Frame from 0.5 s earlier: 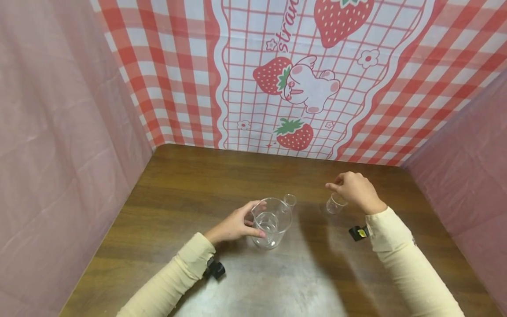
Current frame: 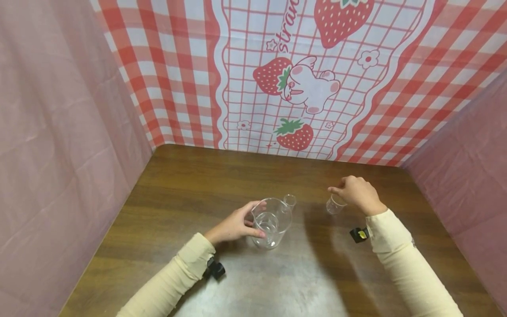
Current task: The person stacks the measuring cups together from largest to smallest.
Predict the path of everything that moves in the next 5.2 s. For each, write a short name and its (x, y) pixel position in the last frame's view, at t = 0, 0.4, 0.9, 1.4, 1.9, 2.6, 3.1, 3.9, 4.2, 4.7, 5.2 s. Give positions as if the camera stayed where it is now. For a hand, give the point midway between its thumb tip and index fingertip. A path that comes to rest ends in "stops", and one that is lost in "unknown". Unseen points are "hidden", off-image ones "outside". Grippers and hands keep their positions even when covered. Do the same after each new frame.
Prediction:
right hand: (336, 191) (339, 194) (341, 199) (341, 200) (341, 200) (339, 201) (340, 202) (341, 199) (340, 196) stops

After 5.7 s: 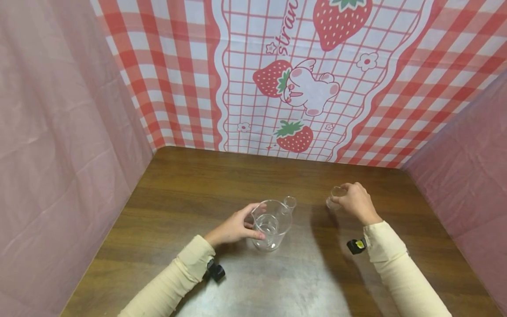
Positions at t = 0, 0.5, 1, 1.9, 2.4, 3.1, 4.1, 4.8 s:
small clear glass measuring cup: (336, 197) (335, 195) (330, 193) (326, 190) (325, 188) (322, 188) (316, 187) (311, 187)
right hand: (338, 193) (337, 191) (333, 189) (329, 187) (327, 185) (325, 185) (318, 184) (314, 184)

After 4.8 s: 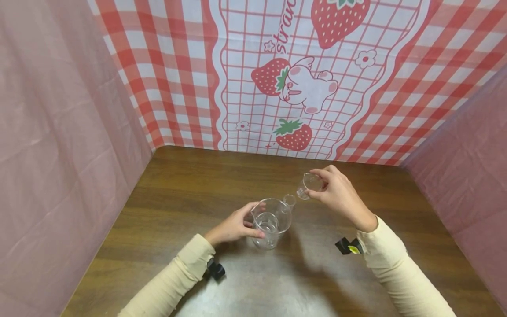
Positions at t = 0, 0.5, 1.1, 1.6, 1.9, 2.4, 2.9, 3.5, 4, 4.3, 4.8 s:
small clear glass measuring cup: (311, 185) (306, 185) (303, 187) (298, 189) (295, 191) (289, 194) (283, 198) (276, 207) (274, 211) (271, 215) (269, 218)
right hand: (313, 182) (308, 183) (304, 184) (301, 186) (297, 189) (291, 193) (285, 198) (278, 204) (275, 208) (272, 211) (270, 216)

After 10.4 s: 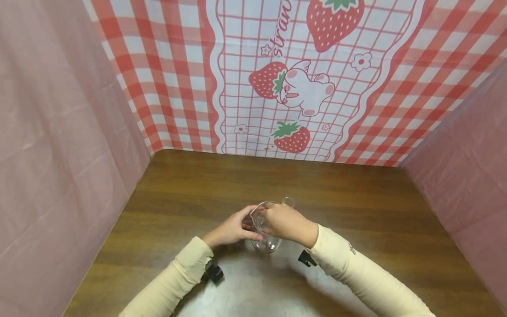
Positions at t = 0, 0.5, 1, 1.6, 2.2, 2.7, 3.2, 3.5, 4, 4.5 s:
right hand: (265, 222) (265, 223) (265, 216) (270, 208) (276, 203) (279, 198) (282, 196) (282, 197) (284, 197) (286, 199)

